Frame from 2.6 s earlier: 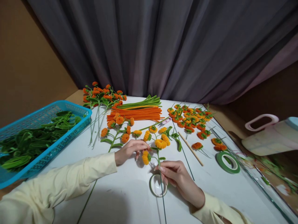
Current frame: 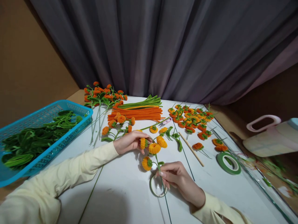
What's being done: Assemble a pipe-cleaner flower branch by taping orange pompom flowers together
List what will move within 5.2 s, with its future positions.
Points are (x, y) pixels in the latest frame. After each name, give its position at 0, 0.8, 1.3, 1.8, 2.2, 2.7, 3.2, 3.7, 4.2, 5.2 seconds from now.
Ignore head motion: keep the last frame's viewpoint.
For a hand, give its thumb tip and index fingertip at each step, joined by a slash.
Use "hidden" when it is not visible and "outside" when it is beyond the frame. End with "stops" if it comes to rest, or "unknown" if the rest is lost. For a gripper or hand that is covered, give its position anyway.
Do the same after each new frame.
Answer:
yellow pompom flower branch: (156, 156) (157, 155) (157, 155) (157, 154) (157, 154) (157, 154) (156, 156) (159, 161) (168, 146) (170, 145)
thin green floral tape roll: (158, 185) (158, 185) (158, 185) (158, 185) (158, 185) (158, 185) (157, 186) (152, 187) (164, 179) (168, 175)
left hand: (149, 136)/(152, 140) (146, 132)/(152, 147) (146, 132)/(149, 147) (145, 132)/(150, 145) (144, 134)/(151, 145) (151, 147)/(153, 155) (160, 165)/(158, 165) (164, 173)/(162, 169) (160, 154)/(160, 156) (175, 146)/(166, 149)
right hand: (159, 171)/(157, 179) (158, 169)/(156, 175) (158, 169)/(156, 175) (159, 168)/(154, 173) (159, 168)/(154, 172) (159, 169)/(155, 173) (158, 171)/(153, 176) (159, 182)/(156, 189) (166, 163)/(165, 174) (165, 158)/(170, 173)

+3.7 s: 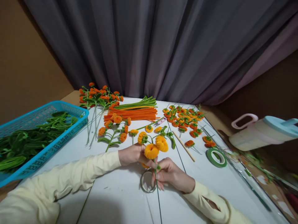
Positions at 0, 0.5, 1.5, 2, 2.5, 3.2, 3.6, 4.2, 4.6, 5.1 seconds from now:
yellow pompom flower branch: (154, 157) (163, 143) (165, 143) (162, 149) (162, 153) (158, 159) (152, 147) (157, 146) (155, 147) (153, 146)
thin green floral tape roll: (149, 181) (159, 173) (163, 170) (156, 169) (156, 168) (152, 167) (149, 167) (153, 167) stops
left hand: (159, 167)/(157, 164) (155, 151)/(155, 153) (169, 143)/(161, 146) (163, 153)/(160, 152) (153, 160)/(159, 157) (162, 172)/(160, 178) (156, 157)/(152, 163) (158, 156)/(159, 163) (156, 155)/(159, 164) (155, 154)/(159, 160)
right hand: (155, 175)/(152, 182) (161, 159)/(160, 168) (160, 155)/(164, 168) (159, 166)/(160, 175) (160, 175)/(160, 179) (152, 180)/(156, 185) (152, 165)/(154, 167) (154, 163)/(159, 166) (154, 163)/(155, 165) (156, 161)/(153, 165)

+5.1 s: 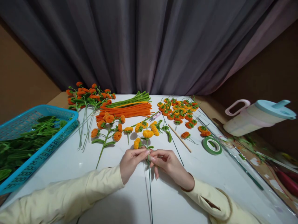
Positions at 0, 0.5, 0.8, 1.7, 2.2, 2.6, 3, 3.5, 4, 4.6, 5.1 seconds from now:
thin green floral tape roll: (149, 161) (150, 163) (153, 160) (154, 159) (152, 159) (151, 159) (152, 158) (153, 160) (153, 159) (154, 158) (155, 158)
yellow pompom flower: (144, 124) (144, 124) (144, 124) (144, 124) (144, 124) (146, 120) (173, 113) (166, 144) (161, 150) (150, 121) (149, 121)
left hand: (149, 150)/(154, 156) (151, 153)/(154, 156) (153, 155)/(153, 156) (154, 154)/(150, 159) (154, 157)/(150, 159) (153, 156)/(149, 157) (152, 159)/(151, 154) (153, 162)/(151, 157) (154, 162)/(151, 158) stops
right hand: (150, 157)/(148, 161) (150, 159)/(149, 160) (177, 144)/(174, 143) (152, 118)/(150, 115) (147, 113)/(146, 116) (147, 122)/(143, 122) (168, 117)/(167, 112) (167, 147)/(161, 140) (165, 154)/(157, 144) (155, 129)/(154, 122) (203, 102)/(201, 102)

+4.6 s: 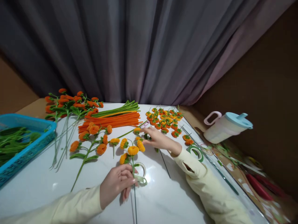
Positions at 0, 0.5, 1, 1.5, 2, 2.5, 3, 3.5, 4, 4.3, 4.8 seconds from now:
yellow pompom flower: hidden hidden (155, 110) (145, 109) (147, 154) (144, 156) stops
yellow pompom flower: hidden hidden hidden hidden hidden hidden (198, 106) (163, 141) (166, 123) (179, 118) (168, 133)
right hand: (142, 140)/(141, 133) (185, 113)/(183, 113) (156, 107)/(156, 105) (149, 109)/(149, 110) (156, 148)/(157, 146) (186, 115)/(183, 114) (201, 100)/(201, 98) (169, 134)/(164, 127) (171, 128)/(162, 121) (177, 119)/(176, 108) (168, 135)/(166, 125)

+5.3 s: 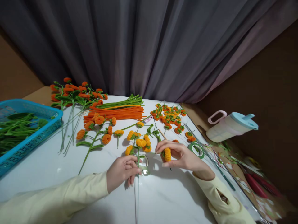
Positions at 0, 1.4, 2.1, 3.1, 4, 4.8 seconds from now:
yellow pompom flower branch: (139, 150) (139, 151) (140, 151) (140, 157) (142, 159) (141, 160)
thin green floral tape roll: (142, 162) (142, 163) (143, 164) (143, 170) (143, 172) (144, 174)
yellow pompom flower: (167, 154) (150, 155) (148, 153) (145, 162) (150, 167) (156, 174)
left hand: (144, 169)/(139, 164) (144, 170)/(140, 165) (144, 170)/(139, 165) (146, 179)/(141, 176) (147, 182)/(140, 183) (147, 181)/(141, 183)
right hand: (164, 165)/(159, 154) (157, 158)/(148, 153) (157, 157)/(147, 150) (153, 164)/(147, 162) (159, 175)/(153, 171) (153, 180)/(150, 179)

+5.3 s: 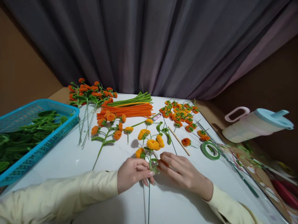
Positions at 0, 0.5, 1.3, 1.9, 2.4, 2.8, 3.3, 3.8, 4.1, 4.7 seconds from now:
yellow pompom flower branch: (150, 152) (150, 153) (150, 155) (151, 156) (151, 155) (148, 143) (147, 143) (147, 143) (147, 144) (151, 151)
thin green floral tape roll: (154, 166) (153, 166) (153, 167) (154, 168) (155, 168) (158, 166) (161, 164) (169, 160) (165, 166) hidden
yellow pompom flower: (163, 164) (162, 161) (164, 169) (161, 162) (161, 159) (157, 146) (156, 146) (156, 146) (155, 146) (158, 153)
left hand: (157, 173)/(151, 175) (156, 173)/(151, 176) (156, 174)/(153, 179) (156, 176)/(151, 181) (156, 175)/(152, 179) (154, 164)/(150, 166) (153, 162)/(148, 166) (153, 161)/(148, 167) (152, 160)/(148, 166) (158, 175)/(154, 175)
right hand: (164, 169)/(159, 167) (161, 168)/(157, 163) (159, 170)/(157, 167) (172, 168)/(170, 160) (160, 182)/(148, 173) (158, 169)/(148, 161) (163, 163)/(155, 155) (175, 158)/(169, 157) (167, 180)/(163, 165) (152, 168)/(156, 175)

